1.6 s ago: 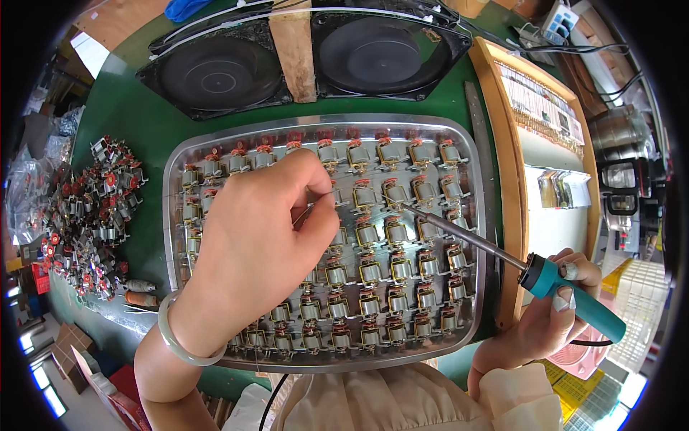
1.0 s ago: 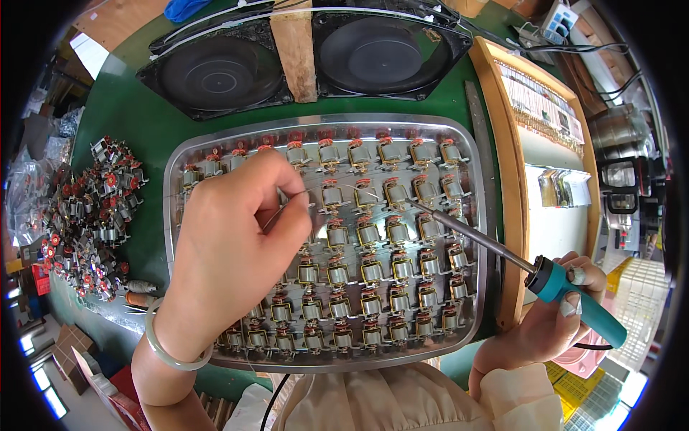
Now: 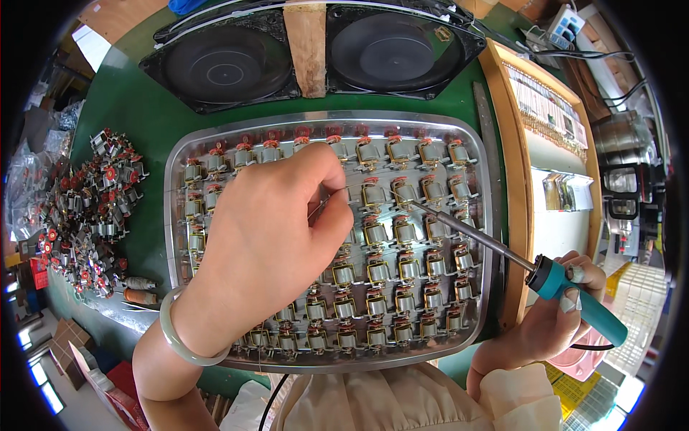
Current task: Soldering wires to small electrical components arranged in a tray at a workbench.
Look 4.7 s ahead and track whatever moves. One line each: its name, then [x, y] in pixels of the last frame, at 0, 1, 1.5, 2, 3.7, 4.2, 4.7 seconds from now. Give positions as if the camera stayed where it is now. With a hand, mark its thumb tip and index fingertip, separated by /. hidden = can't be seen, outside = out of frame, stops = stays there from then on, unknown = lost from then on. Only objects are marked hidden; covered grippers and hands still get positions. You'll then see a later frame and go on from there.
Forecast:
teal-handled soldering iron: [543, 275] [525, 278] [523, 274] hidden [496, 280] [505, 290] [470, 283]
thin silver solder wire: [328, 190] [305, 196] [307, 192] [309, 195] hidden [241, 195] [236, 200]
right hand: [569, 299]/[570, 270] [551, 300]/[557, 273] [550, 294]/[557, 268] unknown

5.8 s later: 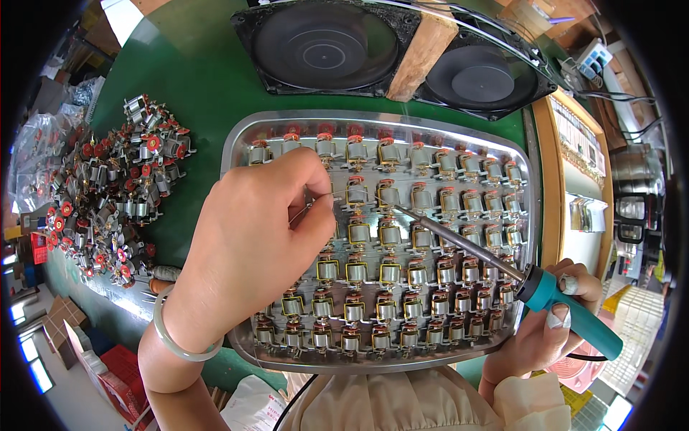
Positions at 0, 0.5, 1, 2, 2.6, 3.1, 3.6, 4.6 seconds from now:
teal-handled soldering iron: [533, 286] [529, 286] [530, 287] [543, 294] [510, 291] [508, 291] [524, 297] [485, 281]
thin silver solder wire: [332, 194] hidden hidden [312, 184] [291, 192] [300, 197] [284, 191] hidden
right hand: [554, 310]/[567, 278] [551, 313]/[564, 280] [553, 313]/[566, 280] [564, 319]/[576, 285] [531, 326]/[546, 288] [528, 325]/[544, 285] [544, 332]/[562, 291] [509, 321]/[530, 274]

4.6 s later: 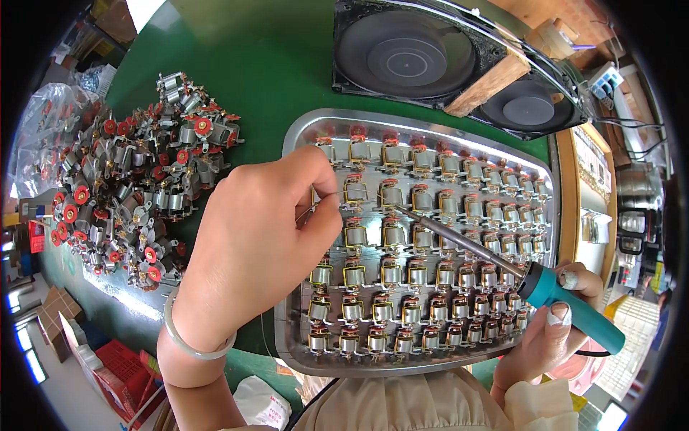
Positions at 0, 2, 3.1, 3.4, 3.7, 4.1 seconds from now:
teal-handled soldering iron: [533, 282] [509, 284] [515, 285] [512, 288] [510, 285] [523, 287]
thin silver solder wire: hidden [305, 196] [308, 192] [307, 196] [311, 196] [302, 179]
right hand: [557, 313]/[564, 276] [527, 328]/[545, 281] [534, 325]/[547, 283] [529, 327]/[545, 282] [526, 323]/[548, 280] [540, 330]/[554, 283]

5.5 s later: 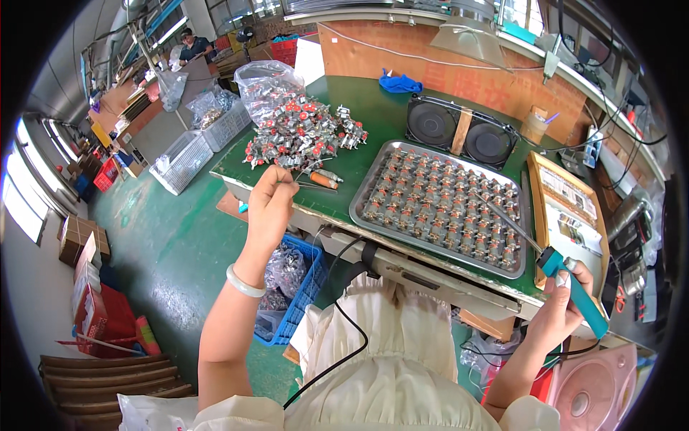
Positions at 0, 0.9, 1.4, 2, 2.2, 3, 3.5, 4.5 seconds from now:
teal-handled soldering iron: [549, 260] [554, 261] [554, 247] [549, 232] [551, 235] [558, 238] [569, 259] [550, 199]
thin silver solder wire: [298, 177] [306, 169] [289, 161] [293, 160] [300, 157] [320, 152] [244, 179] [346, 132]
left hand: [293, 182]/[292, 186] [299, 177]/[298, 181] [286, 171]/[284, 175] [289, 169]/[287, 171] [295, 163]/[293, 165] [309, 161]/[308, 162] [237, 189]/[238, 193] [336, 141]/[332, 141]
right hand: [562, 277]/[570, 265] [568, 276]/[574, 266] [569, 264]/[572, 254] [562, 252]/[570, 240] [565, 253]/[575, 241] [574, 252]/[580, 241] [587, 281]/[593, 267] [562, 212]/[568, 203]

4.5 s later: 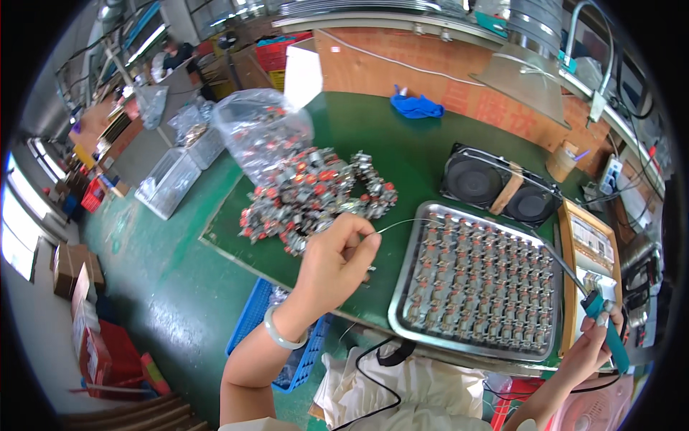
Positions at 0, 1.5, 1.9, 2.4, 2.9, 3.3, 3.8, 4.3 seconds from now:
teal-handled soldering iron: [592, 303] [530, 261] [526, 259] [509, 262] [507, 261] [506, 262] [512, 260] [537, 267]
thin silver solder wire: [388, 227] [403, 213] [402, 215] [399, 223] [400, 225] [400, 226] [402, 223] [395, 179]
left hand: [374, 241]/[368, 240] [394, 216]/[393, 213] [390, 219]/[389, 215] [387, 228]/[386, 224] unknown
right hand: [601, 321]/[606, 308] [545, 257]/[550, 260] [540, 255]/[544, 257] [522, 260]/[526, 258] [519, 259]/[525, 256] [517, 261]/[525, 258] [523, 257]/[531, 257] [554, 268]/[556, 265]

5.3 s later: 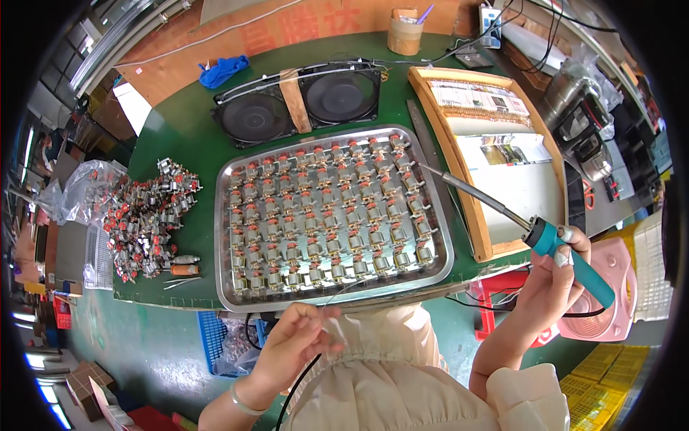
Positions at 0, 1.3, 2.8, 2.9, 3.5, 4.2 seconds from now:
teal-handled soldering iron: [539, 234] [534, 220] [513, 180] [513, 180] [506, 183] [502, 180]
thin silver solder wire: [334, 298] [343, 315] [348, 155] [350, 154] [363, 147] [366, 149]
left hand: [315, 320]/[320, 318] [331, 329]/[333, 324] [336, 163]/[331, 162] [336, 162]/[331, 160] [349, 158]/[346, 152] [353, 160]/[349, 155]
right hand: [564, 252]/[565, 232] [554, 237]/[555, 219] [530, 179]/[531, 171] [531, 178]/[531, 171] [527, 181]/[524, 174] [521, 173]/[522, 173]

